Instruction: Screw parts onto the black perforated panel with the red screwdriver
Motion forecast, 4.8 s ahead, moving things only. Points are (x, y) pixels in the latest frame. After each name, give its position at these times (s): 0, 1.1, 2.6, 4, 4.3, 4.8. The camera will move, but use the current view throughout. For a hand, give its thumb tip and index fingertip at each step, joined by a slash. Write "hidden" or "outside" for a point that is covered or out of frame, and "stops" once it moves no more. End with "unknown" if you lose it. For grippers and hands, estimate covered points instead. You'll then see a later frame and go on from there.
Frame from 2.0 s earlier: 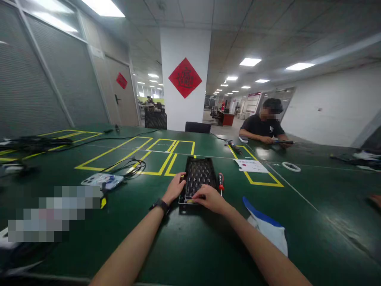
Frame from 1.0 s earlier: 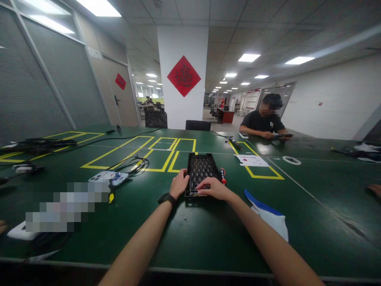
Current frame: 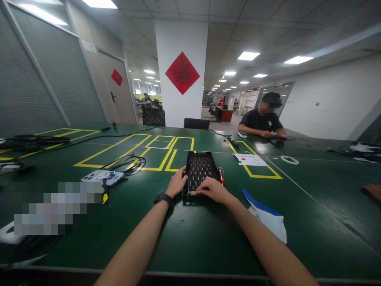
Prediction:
blue and white work glove: (267, 216) (267, 216) (267, 216) (267, 216) (267, 216) (269, 254)
right hand: (199, 192)/(197, 192) (198, 192)/(197, 191) (197, 192)/(196, 193) (199, 195)/(198, 193) (197, 195)/(197, 192) (259, 239)/(256, 234)

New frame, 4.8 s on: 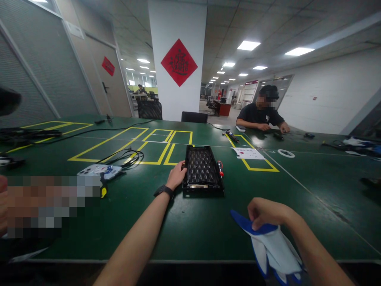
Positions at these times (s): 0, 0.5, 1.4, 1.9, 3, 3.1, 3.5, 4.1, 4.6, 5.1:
blue and white work glove: (267, 241) (256, 239) stops
right hand: (257, 228)/(254, 224) (208, 183)/(206, 183) (199, 185)/(198, 184) stops

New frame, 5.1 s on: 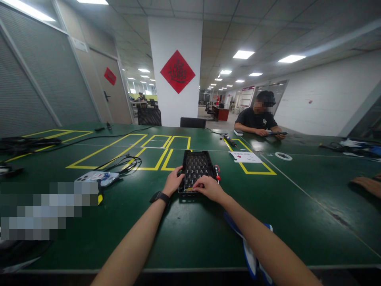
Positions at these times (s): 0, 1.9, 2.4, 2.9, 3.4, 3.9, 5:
left hand: (183, 174)/(183, 166) (233, 226)/(251, 221) unknown

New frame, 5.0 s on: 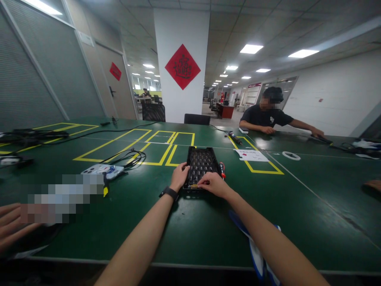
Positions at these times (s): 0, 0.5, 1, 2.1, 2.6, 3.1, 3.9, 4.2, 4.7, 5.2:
red and black screwdriver: (223, 172) (223, 172) (223, 172) (223, 172) (223, 172) (223, 172) (223, 172) (224, 172) (226, 173) (212, 159)
left hand: (189, 167)/(188, 163) (188, 167)/(188, 164) (188, 166)/(188, 163) (188, 166)/(188, 163) (187, 166)/(188, 163) (187, 168)/(187, 163) (187, 170)/(187, 163) (187, 170)/(187, 163) (187, 171)/(188, 163) (194, 173)/(196, 171)
right hand: (199, 187)/(198, 186) (199, 187)/(198, 185) (199, 186)/(198, 185) (199, 187)/(198, 184) (199, 187)/(198, 186) (197, 177)/(196, 176) (193, 186)/(192, 186) (204, 169)/(204, 169) (223, 170)/(227, 174) (211, 160)/(208, 160)

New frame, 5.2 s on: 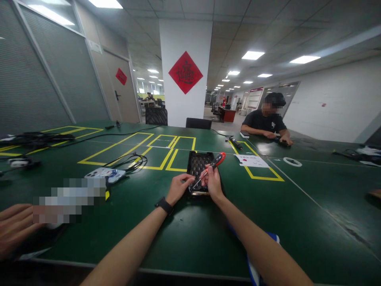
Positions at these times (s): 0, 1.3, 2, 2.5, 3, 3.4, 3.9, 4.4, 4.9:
left hand: (193, 179)/(195, 178) (196, 184)/(199, 185) (199, 187)/(197, 186) (198, 187)/(198, 183) (198, 186)/(199, 183) stops

